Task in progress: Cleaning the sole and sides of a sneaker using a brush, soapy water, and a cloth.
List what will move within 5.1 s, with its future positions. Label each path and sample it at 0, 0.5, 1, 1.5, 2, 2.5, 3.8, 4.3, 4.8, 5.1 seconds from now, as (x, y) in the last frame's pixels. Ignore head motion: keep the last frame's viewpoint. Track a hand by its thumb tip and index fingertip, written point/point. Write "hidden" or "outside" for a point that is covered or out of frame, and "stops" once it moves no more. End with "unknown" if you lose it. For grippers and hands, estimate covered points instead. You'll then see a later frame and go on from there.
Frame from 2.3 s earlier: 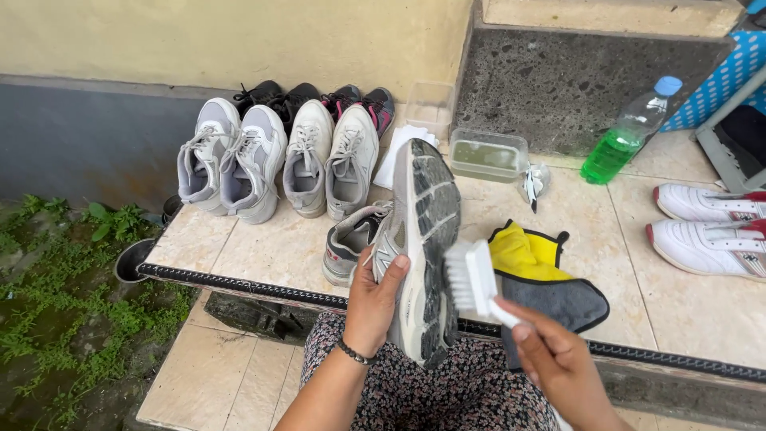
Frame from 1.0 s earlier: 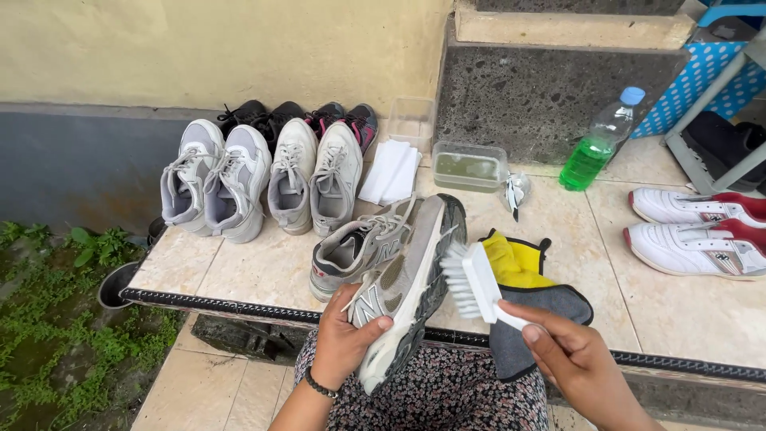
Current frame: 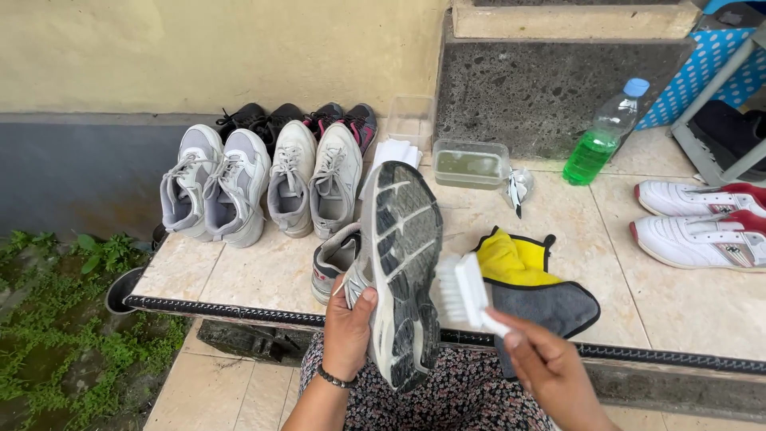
gray sneaker with black treaded sole: (399, 273) (388, 252) (376, 236) (381, 229) (417, 267) (432, 293) (420, 303) (415, 294) (424, 291) (426, 295)
white scrub brush: (472, 297) (463, 311) (457, 311) (449, 312) (489, 289) (471, 336) (459, 331) (501, 229) (465, 157) (459, 159)
left hand: (373, 290)/(368, 270) (368, 269)/(360, 255) (358, 257)/(347, 244) (374, 253)/(361, 243) (381, 262)/(389, 250) (410, 269)/(414, 275) (397, 278)/(406, 279) (375, 283)/(394, 285) (383, 301)/(395, 294) (383, 307)/(386, 303)
right hand: (510, 343)/(491, 314) (501, 354)/(483, 328) (493, 355)/(473, 329) (485, 356)/(466, 331) (527, 334)/(513, 306) (511, 367)/(493, 344) (494, 359)/(479, 341) (519, 262)/(521, 241) (472, 168)/(473, 160) (462, 166)/(468, 159)

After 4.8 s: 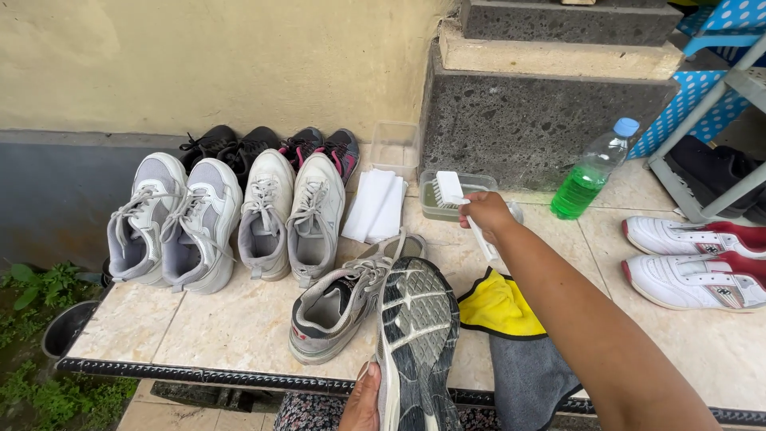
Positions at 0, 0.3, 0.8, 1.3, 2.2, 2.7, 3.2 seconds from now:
gray sneaker with black treaded sole: (416, 350) (417, 351) (410, 359) (417, 369) (463, 411) (459, 378) outside
yellow and gray cloth: (517, 338) (517, 338) (517, 338) (537, 352) (508, 363) (512, 352) (474, 402)
left hand: (371, 364)/(383, 352) (370, 369)/(373, 360) (365, 371)/(371, 357) (376, 367)/(398, 354) outside/(448, 375) (469, 402)/(427, 344) outside/(472, 298)
right hand: (462, 209)/(462, 199) (450, 204)/(456, 197) (457, 192)/(456, 190) (514, 335)/(517, 313) (511, 308)/(491, 282) (530, 284)/(506, 288) (485, 321)/(460, 329)

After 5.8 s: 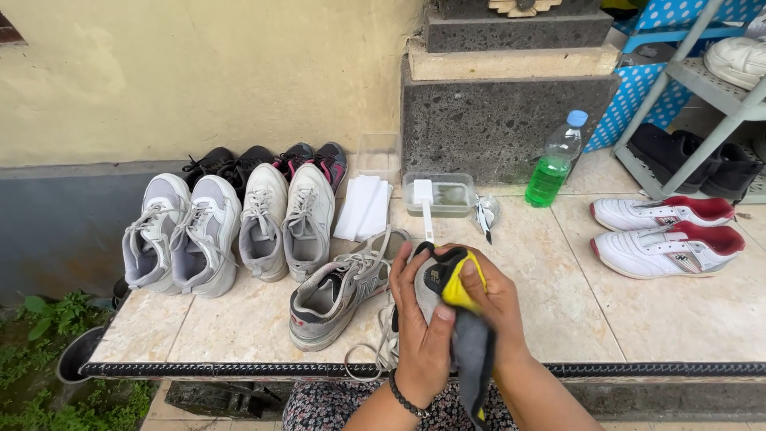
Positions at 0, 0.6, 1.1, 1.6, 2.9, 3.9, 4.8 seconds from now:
gray sneaker with black treaded sole: (431, 293) (427, 305) (416, 288) (408, 300) (415, 293) (411, 293) (389, 297)
yellow and gray cloth: (467, 314) (485, 333) (448, 315) (458, 318) (465, 318) (461, 335) (464, 328)
left hand: (442, 304)/(433, 258) (408, 296)/(401, 258) (398, 286)/(394, 247) (373, 288)/(373, 250) (421, 291)/(362, 239) (448, 330)/(412, 275) (431, 323)/(375, 262)
right hand: (461, 268)/(435, 254) (453, 289)/(446, 263) (453, 277)/(436, 273) (453, 277)/(437, 268) (464, 280)/(445, 286) (447, 294)/(438, 285) (438, 304)/(437, 284)

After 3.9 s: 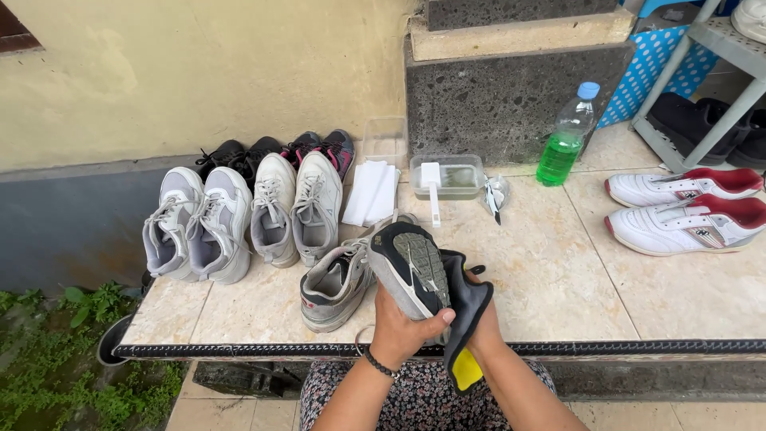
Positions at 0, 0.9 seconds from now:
gray sneaker with black treaded sole: (412, 273) (392, 278)
left hand: (448, 308)/(414, 255) (433, 302)/(378, 245)

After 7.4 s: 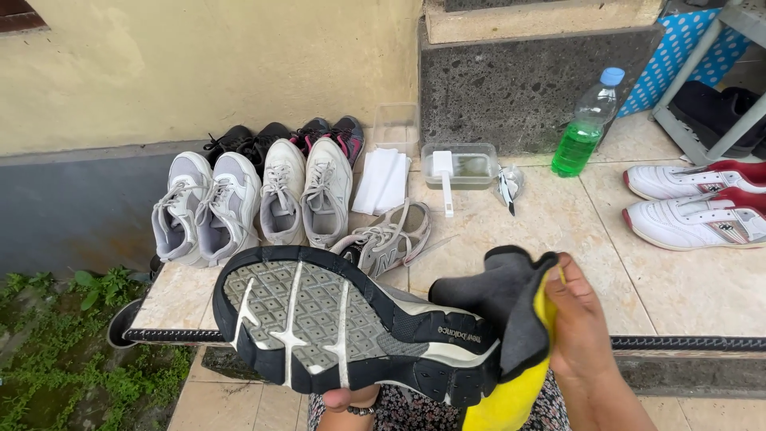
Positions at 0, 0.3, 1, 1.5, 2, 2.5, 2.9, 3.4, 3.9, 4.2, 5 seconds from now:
gray sneaker with black treaded sole: hidden hidden (441, 321) (463, 327) (451, 325) (425, 293) (426, 306) (434, 323) (402, 296) (383, 290) (360, 297)
yellow and gray cloth: (512, 329) (487, 326) (504, 316) (542, 297) (496, 312) (458, 336) (485, 327) (527, 326) (467, 346) (469, 347) (476, 332)
right hand: (529, 278)/(529, 275) (498, 337)/(493, 294) (517, 277)/(512, 265) (529, 265)/(515, 245) (487, 266)/(500, 246) (480, 288)/(460, 270) (485, 290)/(482, 275) (523, 271)/(523, 269) (467, 330)/(465, 293) (470, 354)/(472, 306) (477, 319)/(474, 310)

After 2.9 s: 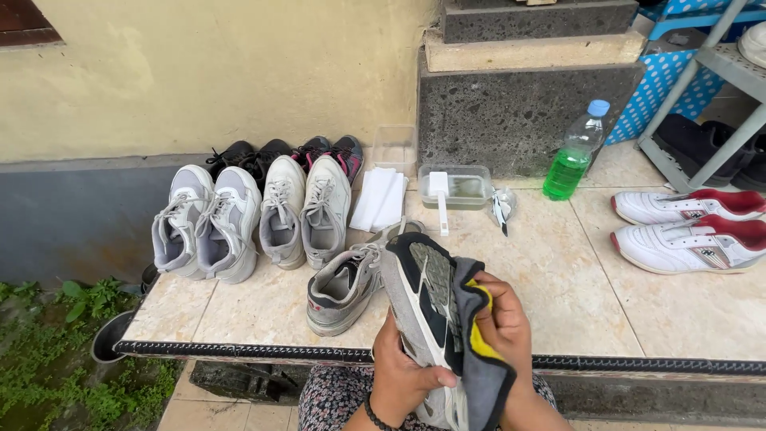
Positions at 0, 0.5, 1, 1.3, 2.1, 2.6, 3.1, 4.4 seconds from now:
gray sneaker with black treaded sole: (426, 317) (433, 332) (404, 307) (385, 300) (361, 309) (365, 311) (379, 308) (437, 323)
yellow and gray cloth: (481, 341) (522, 340) (464, 358) (466, 360) (472, 346) (502, 332) (487, 351) (488, 319)
left hand: (450, 384)/(422, 300) (451, 414)/(438, 313) (442, 385)/(409, 292) (438, 376)/(391, 286) (401, 370)/(340, 314) (364, 362)/(331, 316) (392, 362)/(349, 306) (436, 342)/(436, 287)
right hand: (481, 305)/(479, 290) (518, 287)/(518, 285) (465, 342)/(463, 307) (466, 367)/(469, 320) (474, 333)/(471, 325) (505, 321)/(503, 300) (479, 335)/(477, 313) (488, 265)/(478, 264)

